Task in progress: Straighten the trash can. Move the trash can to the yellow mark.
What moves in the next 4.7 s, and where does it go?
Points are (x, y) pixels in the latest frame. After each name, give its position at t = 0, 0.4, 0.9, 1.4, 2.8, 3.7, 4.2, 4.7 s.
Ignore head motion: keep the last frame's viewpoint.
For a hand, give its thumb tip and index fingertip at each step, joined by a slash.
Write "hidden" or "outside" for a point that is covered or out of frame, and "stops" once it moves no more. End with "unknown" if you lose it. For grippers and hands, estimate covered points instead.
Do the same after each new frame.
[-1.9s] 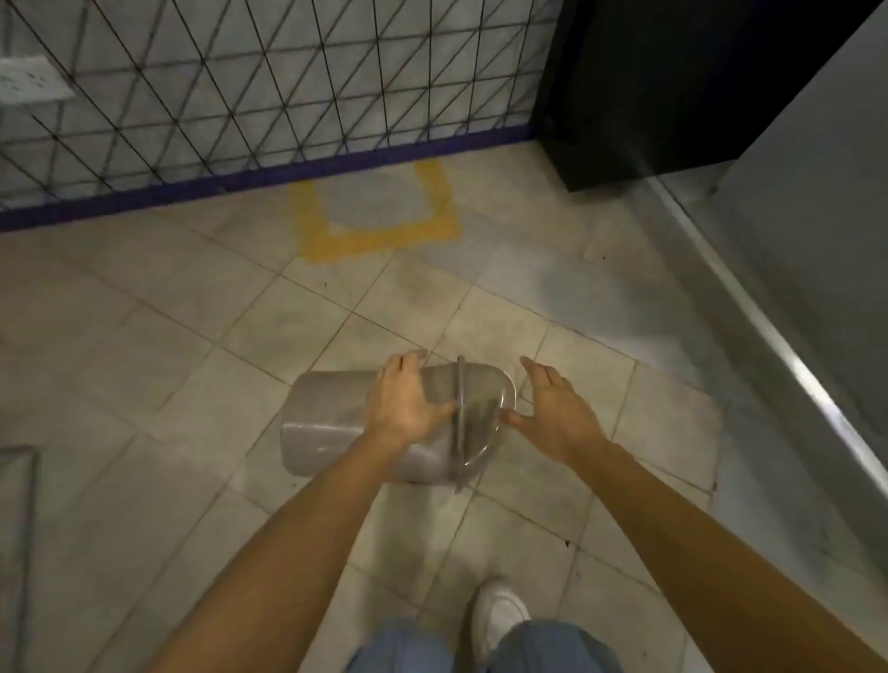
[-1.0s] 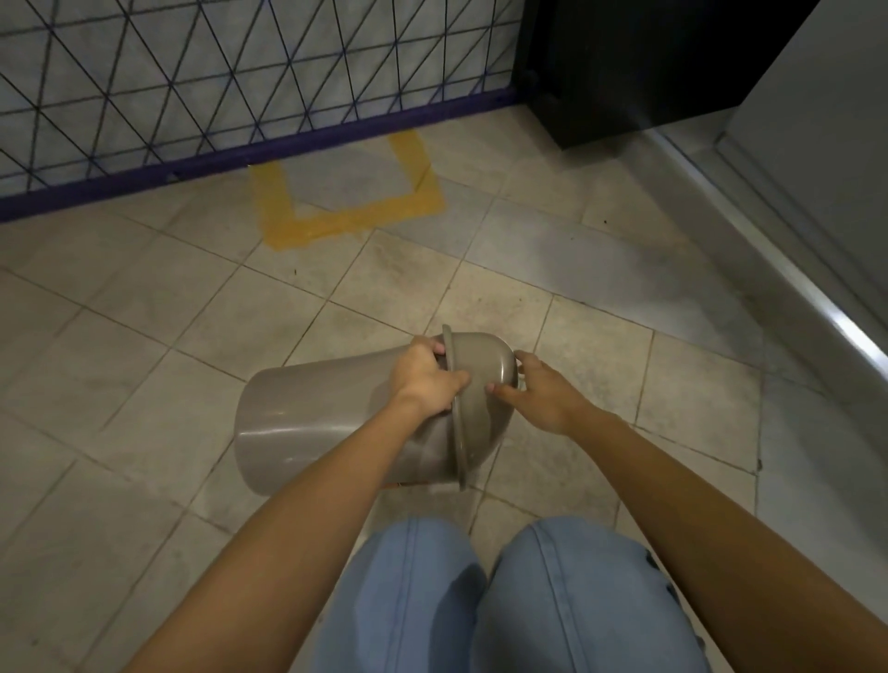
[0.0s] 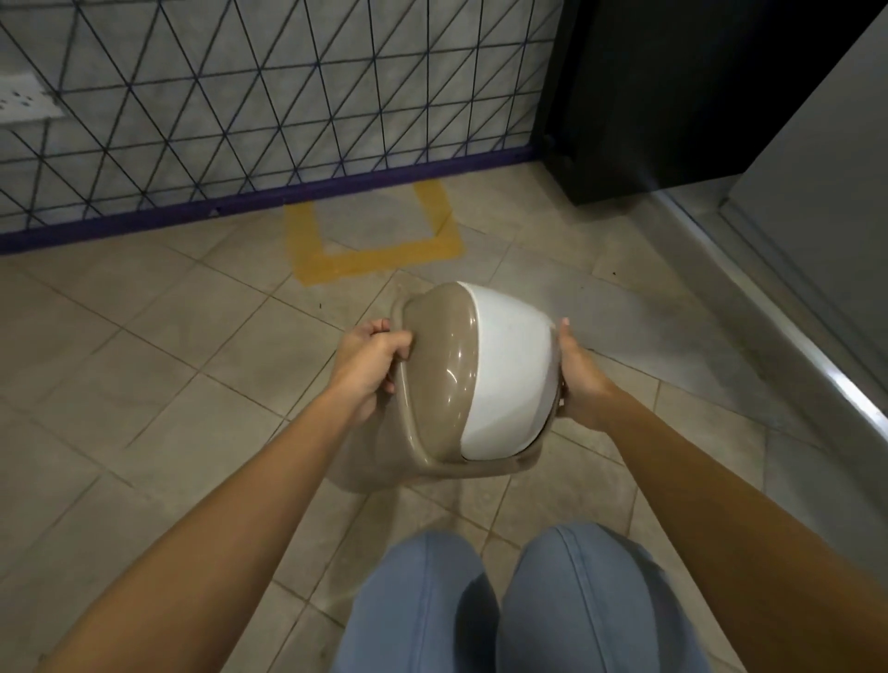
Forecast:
beige trash can with white swing lid: (444, 389) (443, 382) (423, 393) (417, 396) (405, 323) (393, 246) (389, 220) (388, 206)
left hand: (407, 356)/(395, 343) (362, 360)/(355, 353) (330, 383)/(340, 370) (330, 423)/(318, 366) (383, 371)/(333, 312) (384, 290)/(335, 245) (380, 258)/(323, 216) (371, 244)/(330, 209)
right hand: (560, 318)/(526, 346) (547, 327)/(513, 365) (529, 333)/(498, 358) (474, 427)/(488, 342) (457, 378)/(472, 298) (444, 283)/(463, 245) (441, 256)/(466, 209) (435, 239)/(452, 207)

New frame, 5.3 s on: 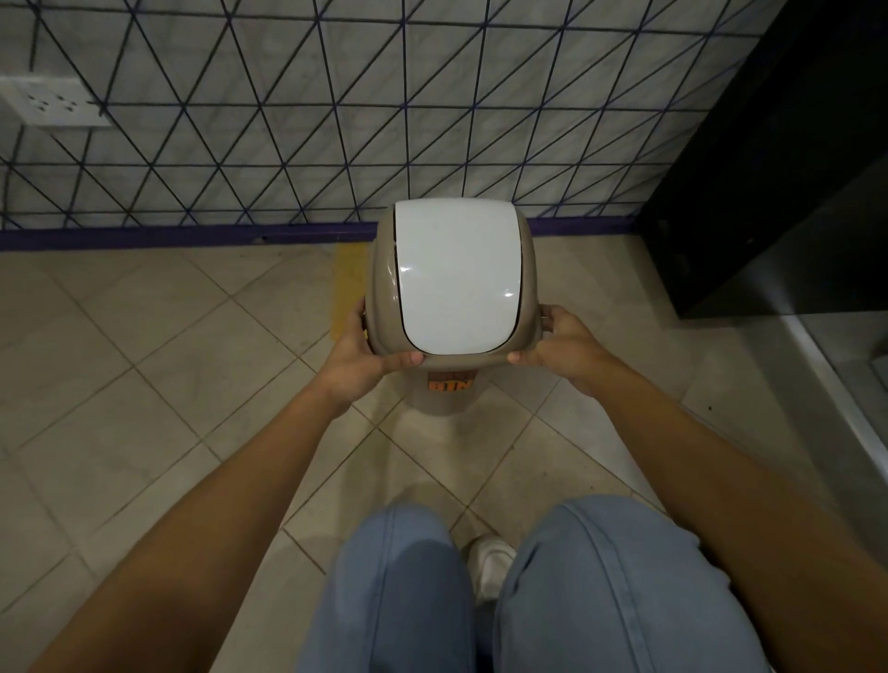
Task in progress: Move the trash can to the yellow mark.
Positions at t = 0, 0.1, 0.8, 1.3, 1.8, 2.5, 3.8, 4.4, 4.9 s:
beige trash can with white swing lid: (452, 303) (453, 297) (449, 263) (447, 240) (444, 216) (440, 194) (439, 176) stops
left hand: (420, 360)/(379, 296) (423, 352)/(382, 288) (418, 301)/(366, 250) (416, 278)/(367, 230) (412, 251)/(369, 209) (417, 239)/(370, 189) (410, 216)/(370, 174) stops
right hand: (503, 358)/(530, 308) (503, 349)/(531, 301) (495, 314)/(523, 258) (491, 284)/(515, 232) (485, 258)/(507, 208) (478, 239)/(495, 183) (480, 214)/(499, 174) (475, 212)/(498, 182) (476, 213)/(497, 185)

